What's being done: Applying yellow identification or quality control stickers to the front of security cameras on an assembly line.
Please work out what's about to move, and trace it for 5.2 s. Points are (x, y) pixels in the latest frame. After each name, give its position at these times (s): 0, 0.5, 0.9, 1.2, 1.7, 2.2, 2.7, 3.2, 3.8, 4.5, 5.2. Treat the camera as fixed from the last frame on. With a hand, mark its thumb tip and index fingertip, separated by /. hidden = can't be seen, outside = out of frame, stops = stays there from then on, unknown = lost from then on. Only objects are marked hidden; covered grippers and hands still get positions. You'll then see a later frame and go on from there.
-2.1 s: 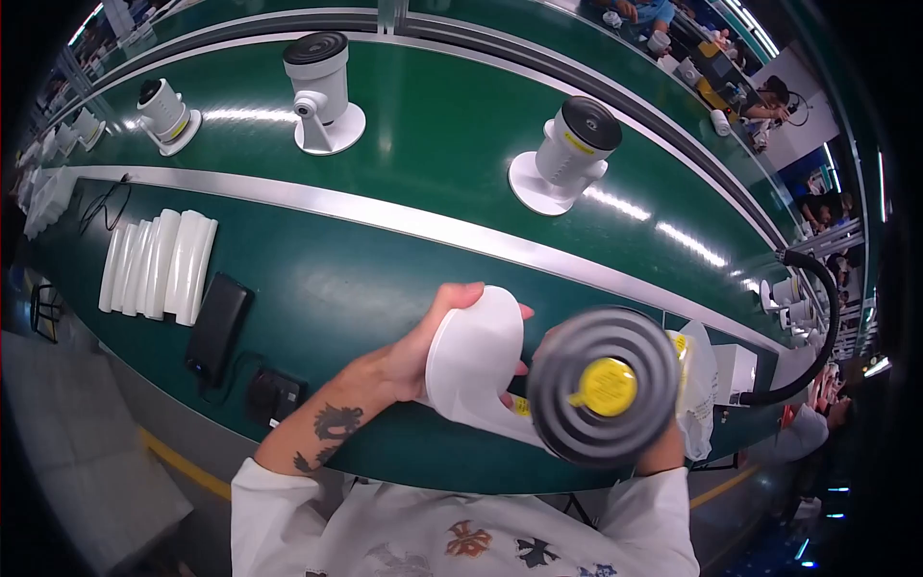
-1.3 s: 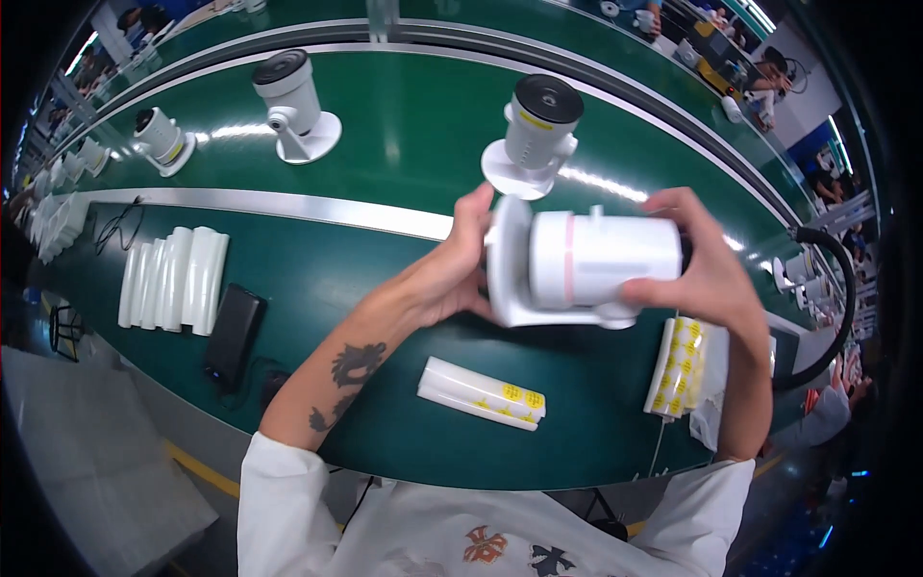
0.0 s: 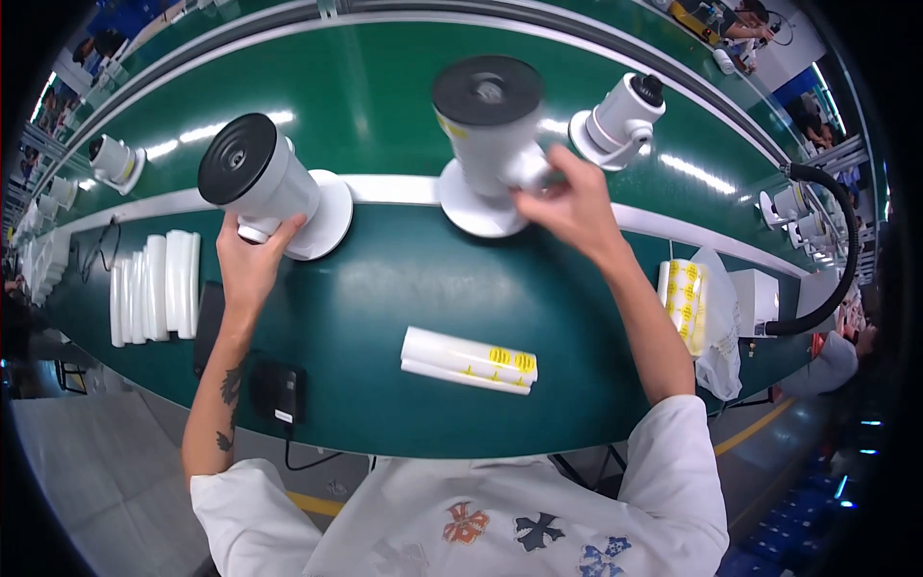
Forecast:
white security camera: (490, 144) (548, 284) (544, 282) (544, 282) (544, 282) (544, 282) (544, 282) (544, 282) (549, 290) (566, 293) (562, 294)
white security camera: (271, 188) (286, 215) (294, 212) stops
curled sheet of yellow stickers: (469, 361) (469, 361) (467, 365) (466, 385) (466, 393) (468, 377) (470, 358) stops
round yellow sticker: hidden hidden hidden hidden hidden (492, 388) (571, 294) stops
left hand: (301, 217)/(267, 193) (289, 265)/(256, 245) (457, 368)/(464, 345) (458, 374)/(466, 355) (466, 378)/(468, 362) (465, 349)/(457, 344) (461, 324)/(462, 300) (527, 339)/(537, 303) (545, 359)/(556, 315) (584, 305)/(585, 223) (580, 272)/(583, 218)
right hand: (522, 195)/(549, 184) (539, 335)/(559, 316) (487, 375)/(485, 353) (488, 387)/(487, 369) (494, 395)/(496, 377) (513, 396)/(507, 378) (587, 291)/(608, 295) (592, 284)/(608, 290) (592, 288)/(608, 292) (596, 264)/(591, 229) (601, 264)/(593, 230)

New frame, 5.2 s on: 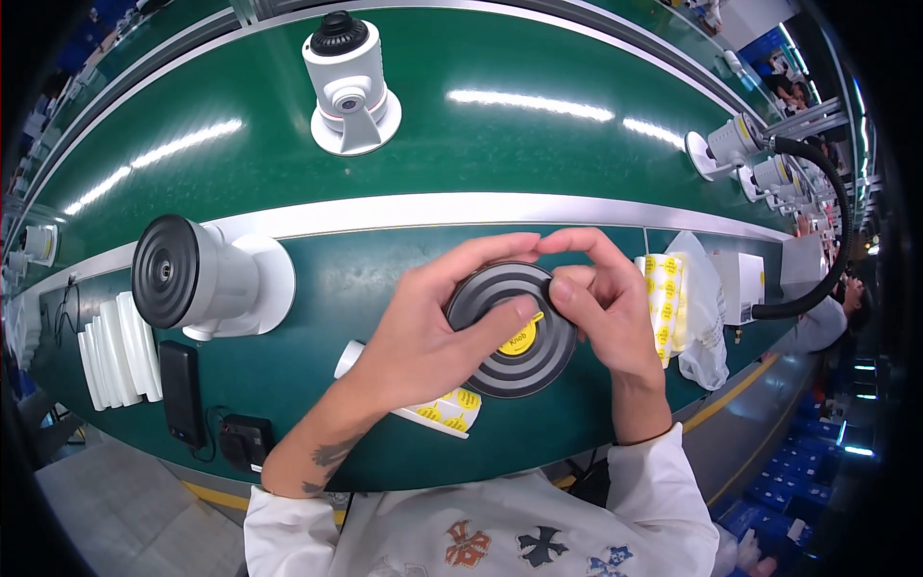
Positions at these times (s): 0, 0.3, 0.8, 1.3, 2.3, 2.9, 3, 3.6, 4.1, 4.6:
white security camera: (509, 326) (517, 320) (537, 340) (538, 381) (499, 346) (575, 99) (508, 88) stops
curled sheet of yellow stickers: (411, 392) (411, 392) (411, 392) (411, 392) (411, 392) (411, 392) (411, 392) (459, 419) (472, 352) (629, 292)
round yellow sticker: (516, 333) (525, 317) (557, 316) (589, 315) hidden hidden hidden hidden hidden hidden
round yellow sticker: hidden hidden hidden hidden hidden hidden hidden (472, 418) (540, 406) (626, 382)
left hand: (525, 307)/(525, 235) (536, 323)/(538, 220) (377, 376)/(429, 268) (371, 374)/(451, 286) (449, 383)/(400, 233) (261, 271)/(170, 248) (241, 287)/(140, 300) (445, 406)/(436, 392) (444, 356)/(432, 345) (265, 279)/(148, 254)
right hand: (552, 287)/(540, 244) (528, 397)/(506, 266) (606, 445)/(581, 250) (598, 425)/(536, 292) (548, 354)/(527, 249) (556, 81)/(566, 47) (543, 41)/(544, 3) (489, 421)/(482, 397) (536, 387)/(529, 382) (641, 393)/(661, 387)

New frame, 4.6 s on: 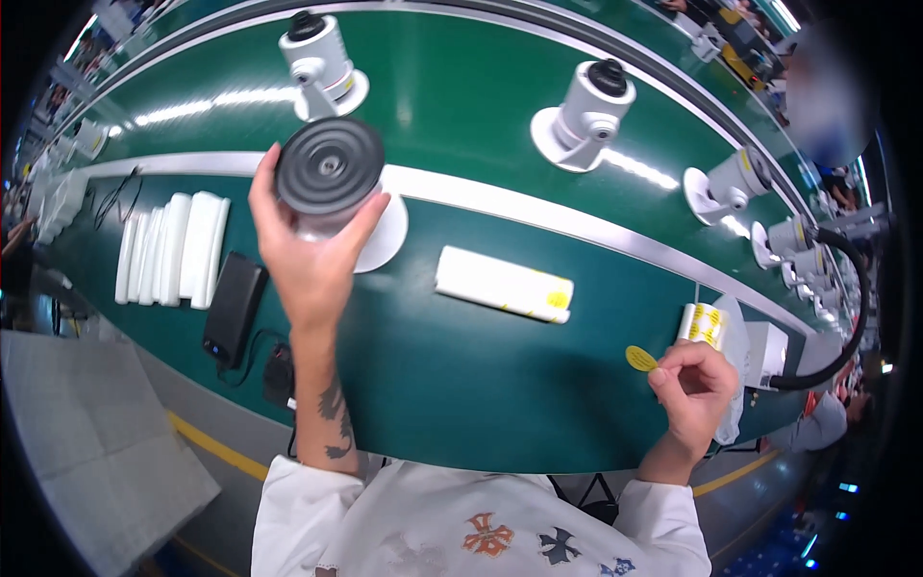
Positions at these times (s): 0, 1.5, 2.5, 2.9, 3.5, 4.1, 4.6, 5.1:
white security camera: (339, 190) (564, 369) (608, 383) (622, 389) (640, 396) (656, 376) (711, 396) (725, 412)
round yellow sticker: (640, 358) (596, 386) (631, 396) (638, 396) (650, 404) (687, 367) (768, 395) (773, 372)
left hand: (387, 196)/(285, 147) (582, 424)/(584, 379) (610, 442)/(644, 399) (646, 403)/(652, 337) (663, 384)/(661, 344) (627, 434)/(562, 300) (644, 453)/(605, 320) (638, 392)/(658, 383)
right hand: (652, 369)/(668, 367) (618, 379)/(629, 379) (665, 369)/(672, 319) (660, 361)/(653, 329) (669, 365)/(660, 338) (660, 436)/(653, 340) (713, 475)/(739, 328) (763, 449)/(746, 358)

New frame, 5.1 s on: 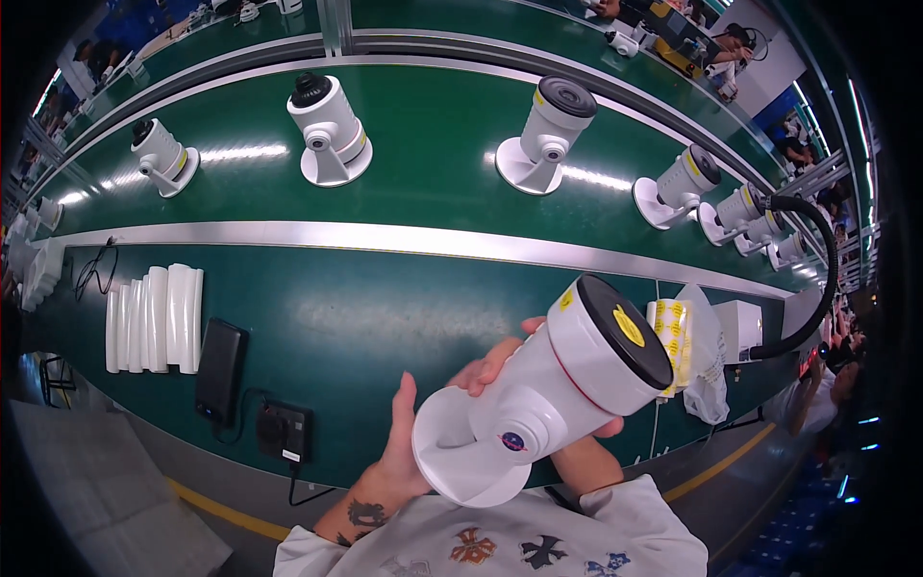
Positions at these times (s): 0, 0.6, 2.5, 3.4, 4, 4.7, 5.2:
white security camera: (545, 389) (562, 406) (466, 142) stops
white security camera: (548, 133) (548, 133) (533, 217) (419, 247) (435, 250) stops
white security camera: (676, 186) (676, 186) (676, 186) (590, 238) (539, 325) (625, 355) (625, 355)
curled sheet of yellow stickers: (559, 343) (559, 343) (559, 343) (559, 343) (559, 343) (602, 439) (583, 452)
round yellow sticker: (629, 326) (646, 362) hidden hidden hidden hidden hidden
left hand: (400, 370)/(488, 372) (424, 368)/(492, 347) (565, 274)/(495, 181) (473, 274)/(348, 254) (560, 361)/(497, 289) (611, 438)/(544, 350) (630, 461)/(636, 426)
right hand: (639, 437)/(528, 309) (616, 367)/(540, 359) (546, 245)/(576, 116) (589, 296)/(594, 285) (602, 345)/(633, 303) (650, 432)/(692, 367) (607, 471)/(652, 407)

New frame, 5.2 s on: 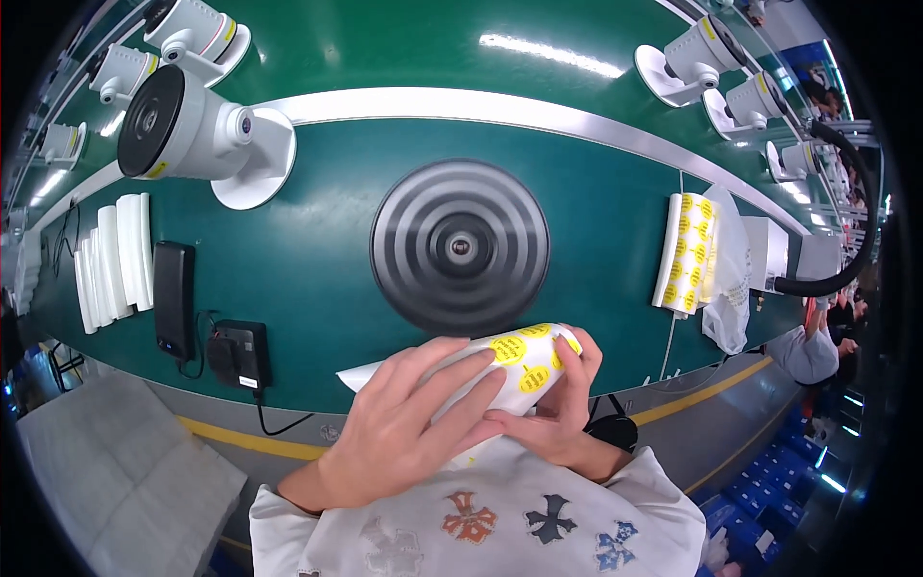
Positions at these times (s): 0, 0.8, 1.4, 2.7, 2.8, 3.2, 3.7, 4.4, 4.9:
white security camera: (460, 248) (460, 248) (460, 248) (472, 262) (463, 260) (481, 271) (485, 272) (528, 266) (578, 340)
curled sheet of yellow stickers: (483, 372) (472, 387) (455, 400) stops
round yellow sticker: hidden (482, 367) (482, 286) (494, 273) (486, 272) (487, 276) (492, 277) (697, 252) (722, 325)
left hand: (492, 422)/(496, 375) (450, 395)/(467, 377) (382, 330)/(369, 307) (482, 375)/(482, 300) (471, 367)/(474, 283) (493, 275)/(490, 175) (485, 251)/(497, 168) (359, 326)/(423, 181) (372, 234)/(490, 201)
right hand: (480, 418)/(556, 340) (517, 399)/(507, 384) (513, 278)/(545, 279) (529, 251)/(542, 217) (552, 191)/(558, 146) (539, 202)/(519, 171) (547, 203)/(530, 181) (677, 418)/(612, 156) (680, 287)/(603, 142)

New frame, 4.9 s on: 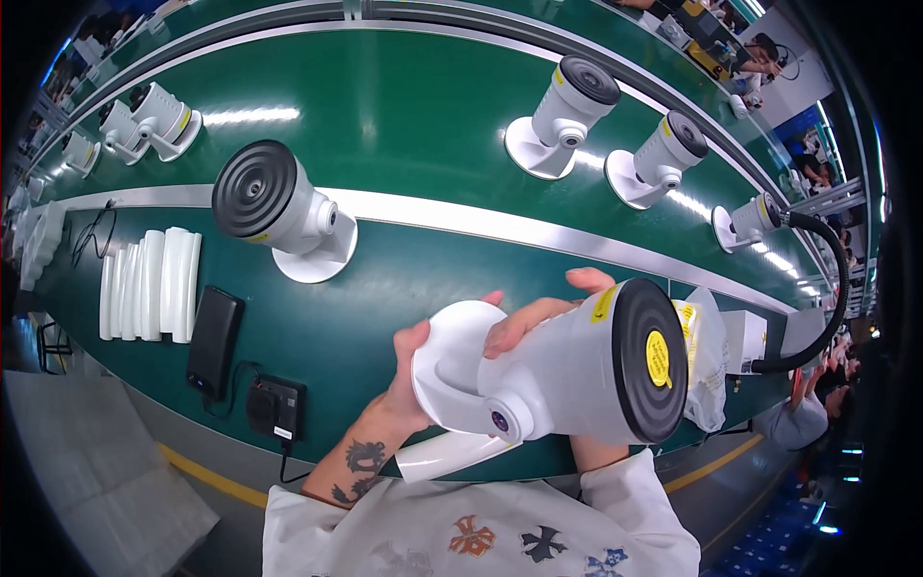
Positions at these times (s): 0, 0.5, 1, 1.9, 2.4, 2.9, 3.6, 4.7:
white security camera: (555, 368) (522, 412) (536, 312) (364, 95) (329, 78) (280, 83) stops
white security camera: (564, 115) (564, 115) (564, 115) (564, 115) (564, 115) (564, 115) (424, 196) (289, 343)
round yellow sticker: (658, 359) (508, 391) hidden hidden hidden hidden hidden hidden
left hand: (419, 309)/(496, 297) (457, 418)/(487, 303) (434, 343)/(424, 235) (498, 319)/(450, 258) (404, 108)/(315, 112) (401, 114)/(305, 129) (473, 225)/(384, 184) (315, 328)/(243, 328)
right hand: (612, 328)/(567, 253) (562, 439)/(510, 404) (591, 327)/(577, 239) (337, 102)/(380, 36) (330, 84)/(367, 44) (423, 37)/outside (550, 58)/(648, 20) (512, 222)/(618, 123)

